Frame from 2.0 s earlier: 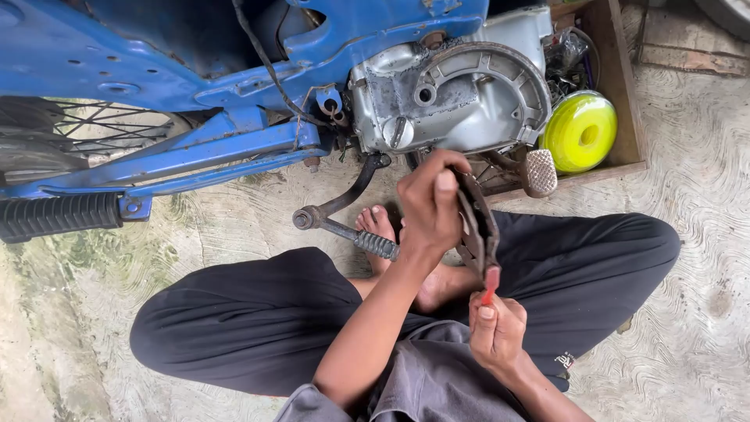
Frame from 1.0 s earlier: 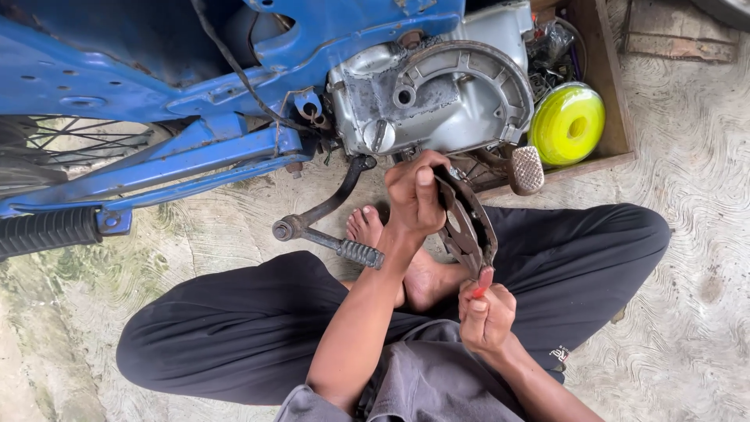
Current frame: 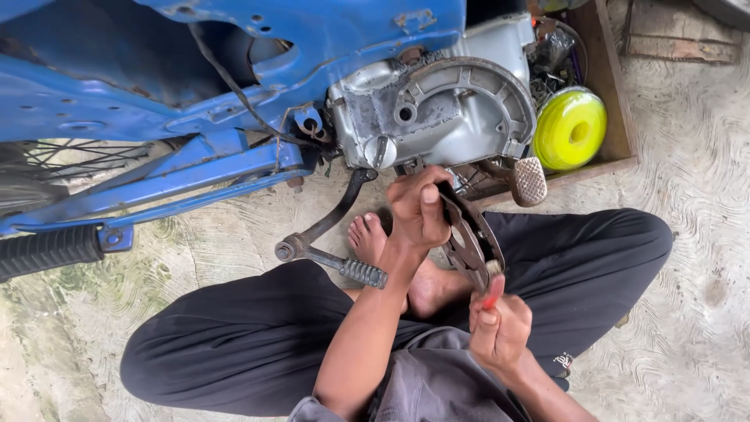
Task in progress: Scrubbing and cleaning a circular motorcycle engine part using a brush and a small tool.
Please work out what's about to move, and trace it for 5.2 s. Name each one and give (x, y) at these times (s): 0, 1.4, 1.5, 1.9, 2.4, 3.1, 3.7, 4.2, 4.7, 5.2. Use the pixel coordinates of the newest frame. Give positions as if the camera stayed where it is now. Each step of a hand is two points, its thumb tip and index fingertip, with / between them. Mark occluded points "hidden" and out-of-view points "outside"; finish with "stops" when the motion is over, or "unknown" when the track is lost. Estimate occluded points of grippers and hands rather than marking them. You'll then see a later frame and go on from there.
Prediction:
round dark metal engine plate: (471, 238) (467, 238) (467, 238) (470, 237) (468, 239) (459, 233) stops
small red-handled brush: (493, 291) (488, 301) (490, 289) (494, 287) (488, 301) (481, 293) (477, 293) (475, 291) stops
left hand: (434, 184)/(454, 190) (427, 181)/(450, 188) (427, 180)/(449, 188) (431, 183)/(450, 187) (429, 183)/(450, 190) (420, 180)/(444, 189) stops
right hand: (485, 304)/(469, 311) (479, 311)/(470, 319) (479, 303)/(469, 318) (482, 302)/(471, 319) (479, 314)/(467, 326) (474, 303)/(472, 322) (474, 292)/(464, 304) (474, 288)/(465, 297) (472, 285)/(463, 299) (474, 281)/(463, 296)

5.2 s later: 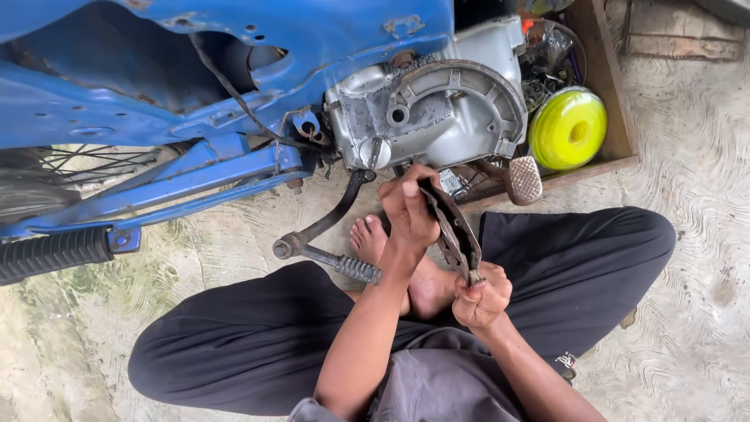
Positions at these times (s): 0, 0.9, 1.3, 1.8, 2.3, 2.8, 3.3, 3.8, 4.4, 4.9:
round dark metal engine plate: (454, 231) (457, 233) (454, 230) (454, 225) (444, 219) (450, 216) (461, 221) (454, 217) (454, 224) (453, 229)
small red-handled brush: (472, 286) (471, 287) (466, 284) (468, 282) (469, 268) (474, 268) (483, 269) (479, 257) (479, 263) (483, 281)
left hand: (413, 180)/(441, 190) (417, 182)/(444, 190) (417, 179)/(443, 187) (411, 172)/(439, 181) (408, 171)/(440, 179) (413, 163)/(445, 173) (423, 165)/(447, 174) (413, 165)/(445, 172) (414, 170)/(445, 180) (414, 174)/(440, 183)
right hand: (473, 279)/(464, 294) (474, 280)/(463, 288) (466, 279)/(463, 292) (470, 279)/(461, 289) (464, 275)/(458, 284) (470, 280)/(466, 291) (474, 278)/(465, 282) (472, 281)/(466, 301) (480, 296)/(478, 323) (487, 324)/(493, 384)

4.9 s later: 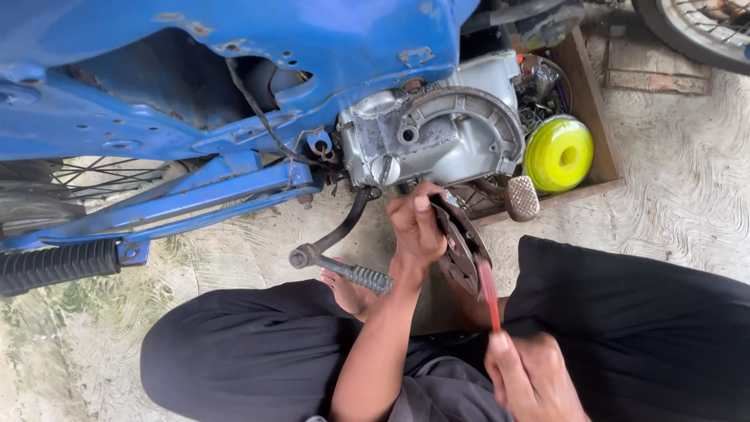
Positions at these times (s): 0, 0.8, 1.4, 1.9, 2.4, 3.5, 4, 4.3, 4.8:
small red-handled brush: (491, 297) (486, 315) (477, 319) (478, 316) (479, 326) (483, 326) (487, 324) (490, 327) (527, 333)
left hand: (426, 194)/(449, 203) (421, 201)/(445, 216) (417, 207)/(445, 218) (421, 205)/(447, 219) (424, 212)/(447, 225) (427, 206)/(449, 219) (427, 204)/(450, 217) (424, 204)/(449, 217) (418, 208)/(445, 219)
right hand: (497, 338)/(504, 398) (475, 324)/(470, 349) (475, 312)/(461, 324) (476, 306)/(465, 319) (470, 308)/(468, 317) (479, 322)/(479, 342) (481, 325)/(476, 348) (484, 327)/(477, 347) (527, 345)/(511, 373)

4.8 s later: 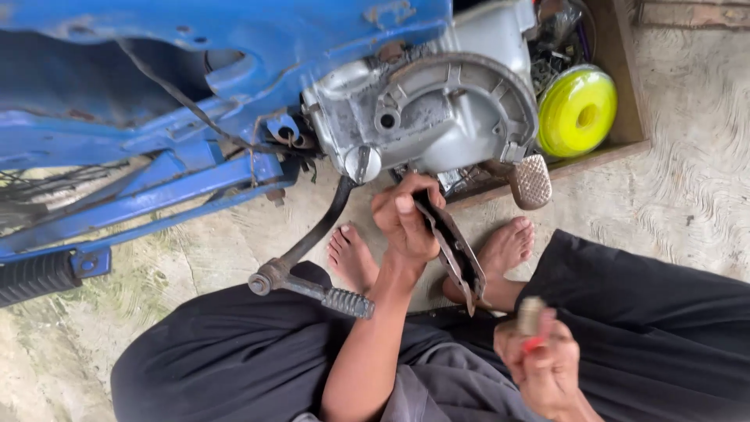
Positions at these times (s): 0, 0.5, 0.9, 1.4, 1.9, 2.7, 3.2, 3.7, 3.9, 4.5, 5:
round dark metal engine plate: (452, 249) (458, 248) (465, 252) (467, 250) (470, 250) (474, 251) (471, 248) (473, 250) (476, 249) (467, 246) (463, 248)
small red-handled brush: (536, 328) (530, 316) (537, 309) (509, 297) (504, 318) (509, 324) (509, 304) (508, 317) (514, 300) (498, 311) (494, 319)
left hand: (407, 195)/(442, 202) (414, 190)/(446, 197) (421, 189)/(446, 195) (423, 187)/(449, 197) (426, 189)/(452, 199) (428, 189)/(452, 199) (426, 189)/(450, 199) (429, 190)/(452, 199) (432, 188)/(453, 196) (418, 188)/(446, 196) (420, 192)/(447, 201)
right hand: (536, 345)/(515, 369) (531, 338)/(526, 372) (542, 343)/(527, 378) (498, 323)/(485, 356) (494, 337)/(480, 362) (498, 341)/(485, 361) (500, 326)/(487, 358) (500, 342)/(490, 374) (505, 325)/(492, 354) (490, 332)/(482, 363) (488, 337)/(487, 364)

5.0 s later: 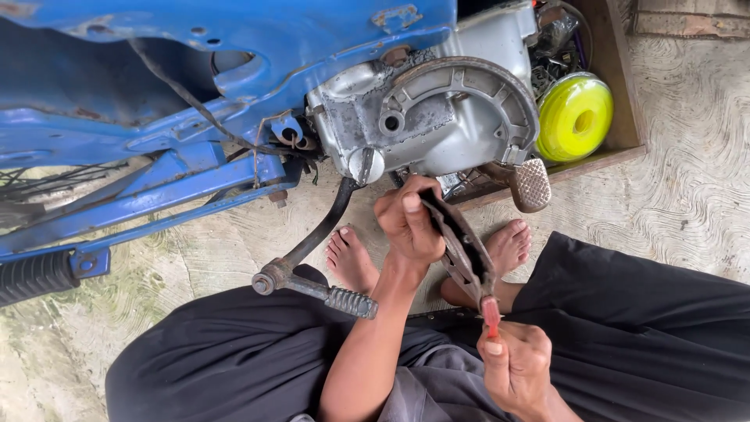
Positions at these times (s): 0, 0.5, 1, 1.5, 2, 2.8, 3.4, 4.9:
round dark metal engine plate: (459, 247) (440, 243) (467, 295) outside outside hidden (740, 329) (677, 318)
small red-handled brush: (491, 318) (484, 313) (553, 308) outside outside outside (723, 315) (681, 334)
left hand: (417, 193)/(444, 201) (397, 193)/(434, 196) (389, 274)/(431, 246) outside outside unknown
right hand: (485, 334)/(485, 362) (487, 329)/(492, 347) (503, 318)/(518, 298) (675, 410)/(657, 407) outside outside outside (733, 309)/(738, 273)

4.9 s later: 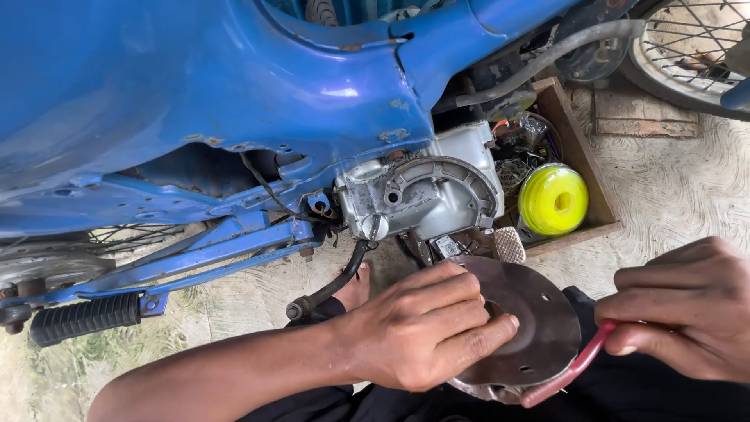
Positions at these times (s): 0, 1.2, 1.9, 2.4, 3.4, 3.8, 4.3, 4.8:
round dark metal engine plate: (504, 328) (474, 307) (478, 307) (486, 319) (480, 305) (484, 312) (480, 315) (477, 312)
small red-handled brush: (577, 366) (567, 332) (573, 329) (577, 352) (628, 354) (590, 373) (585, 351) (580, 312)
left hand: (497, 334)/(509, 320) (467, 324)/(481, 295) (472, 319)/(480, 295) (483, 328)/(491, 306) (480, 306)/(485, 293) (489, 313)/(495, 302) (483, 321)/(492, 310) (477, 324)/(490, 303)
right hand: (601, 346)/(607, 323) (615, 321)/(618, 311) (621, 318)/(619, 304) (611, 339)/(614, 322) (670, 333)/(662, 328) (623, 357)/(629, 347) (620, 340)/(625, 330) (620, 305)/(627, 302)

